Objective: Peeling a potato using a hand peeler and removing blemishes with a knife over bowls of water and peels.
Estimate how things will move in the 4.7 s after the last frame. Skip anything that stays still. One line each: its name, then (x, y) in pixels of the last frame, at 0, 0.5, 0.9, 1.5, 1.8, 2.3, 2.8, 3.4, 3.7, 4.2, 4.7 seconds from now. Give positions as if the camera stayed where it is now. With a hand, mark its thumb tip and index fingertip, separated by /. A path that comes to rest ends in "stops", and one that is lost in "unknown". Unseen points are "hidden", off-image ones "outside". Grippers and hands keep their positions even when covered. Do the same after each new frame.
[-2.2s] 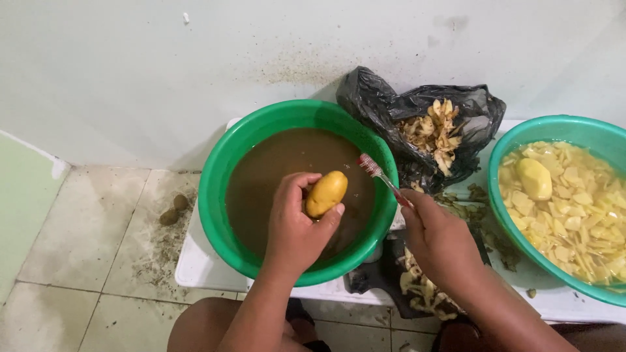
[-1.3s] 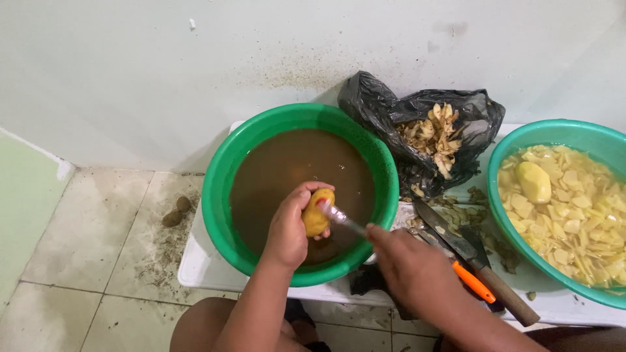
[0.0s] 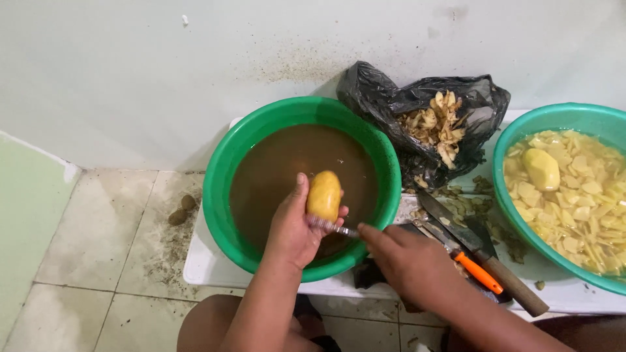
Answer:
yellow potato with skin: (324, 197) (316, 199) (319, 199) (328, 206) (324, 203) (328, 207) (323, 203) (336, 211) (321, 202) (320, 202) (323, 211)
red toothbrush: (346, 231) (344, 234) (352, 229) (359, 217) (351, 233) (364, 206) (349, 231) (384, 191) (345, 240) (346, 234) (362, 214)
left hand: (297, 179)/(326, 180) (297, 186)/(317, 181) (296, 184)/(319, 179) (299, 183)/(332, 184) (300, 184)/(329, 184) (305, 185)/(335, 186) (297, 184)/(323, 183) (323, 195)/(333, 190) (300, 184)/(321, 180) (294, 183)/(320, 184) (308, 191)/(327, 188)
right hand: (373, 255)/(362, 229) (373, 251)/(365, 225) (374, 249)/(367, 224) (379, 246)/(371, 218) (374, 251)/(367, 227) (381, 232)/(379, 211) (372, 250)/(364, 225) (398, 222)/(391, 198) (376, 256)/(364, 234) (374, 253)/(365, 231) (385, 239)/(378, 214)

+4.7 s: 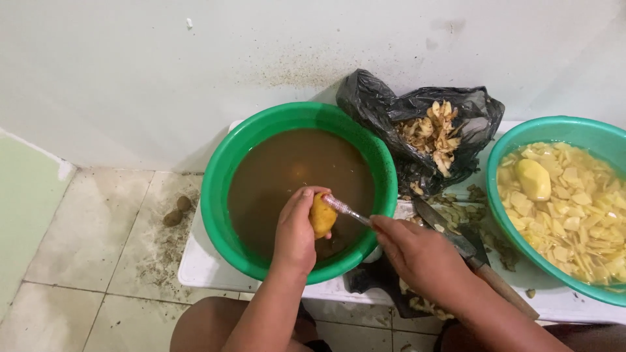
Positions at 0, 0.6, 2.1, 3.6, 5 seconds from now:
yellow potato with skin: (323, 215) (322, 230) (326, 206) (408, 282) (415, 248)
red toothbrush: (361, 218) (393, 190) (431, 195) (436, 205) (436, 205)
orange-handled peeler: (456, 265) (456, 265) (456, 265) (480, 259) (447, 288)
left hand: (308, 195)/(327, 192) (324, 245)/(319, 222) (342, 217)/(326, 185) (403, 303)/(411, 264) (393, 237)/(420, 231)
right hand: (382, 243)/(377, 219) (414, 218)/(406, 199) (450, 208)/(453, 207) (483, 278)/(488, 260) (444, 302)/(455, 288)

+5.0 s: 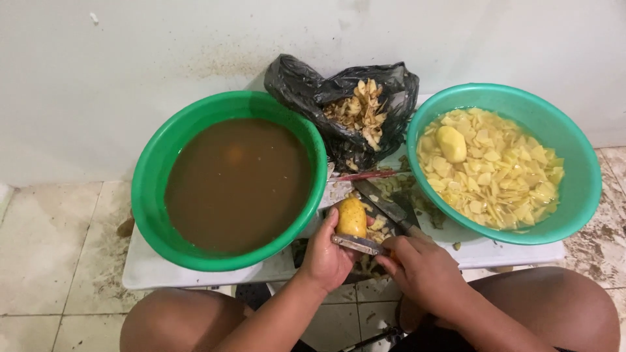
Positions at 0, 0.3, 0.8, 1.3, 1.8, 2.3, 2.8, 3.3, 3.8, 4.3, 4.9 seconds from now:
yellow potato with skin: (351, 219) (350, 220) (348, 217) (347, 220) (349, 225) (350, 226) (352, 233) (353, 235) (358, 239) (357, 236) (357, 231)
orange-handled peeler: (381, 250) (380, 249) (379, 246) (378, 248) (379, 248) (379, 244) (378, 242) (380, 238) (382, 237) (386, 234) (388, 237)
left hand: (330, 211)/(356, 203) (331, 212)/(354, 203) (327, 211)/(350, 198) (329, 213)/(347, 197) (330, 215)/(351, 198) (332, 217)/(352, 199) (333, 219)/(355, 204) (339, 228)/(357, 206) (343, 232)/(365, 211) (339, 231)/(361, 204) (370, 254)/(367, 209)
right hand: (381, 264)/(390, 250) (380, 260)/(390, 248) (379, 259)/(388, 246) (378, 260)/(388, 249) (378, 259)/(388, 246) (380, 257)/(389, 242) (378, 256)/(388, 242) (379, 253)/(389, 238) (381, 253)/(393, 238) (386, 247)/(396, 232) (389, 249)/(399, 235)

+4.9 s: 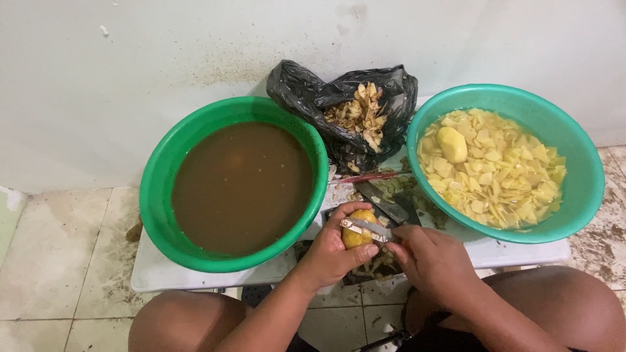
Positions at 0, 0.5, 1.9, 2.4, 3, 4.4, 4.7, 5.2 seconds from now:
yellow potato with skin: (359, 231) (355, 235) (361, 224) (365, 231) (352, 225) stops
orange-handled peeler: (390, 237) (435, 206) (407, 220) (409, 220) (400, 222) (379, 248) stops
left hand: (372, 253)/(369, 208) (368, 255)/(367, 217) (372, 233)/(367, 208) (363, 244)/(373, 214) (347, 226)/(352, 202) (326, 210)/(346, 202) stops
right hand: (391, 248)/(401, 234) (426, 231)/(433, 225) (397, 229)/(411, 208) (391, 235)/(401, 211) (386, 233)/(395, 213) (378, 260)/(386, 249) stops

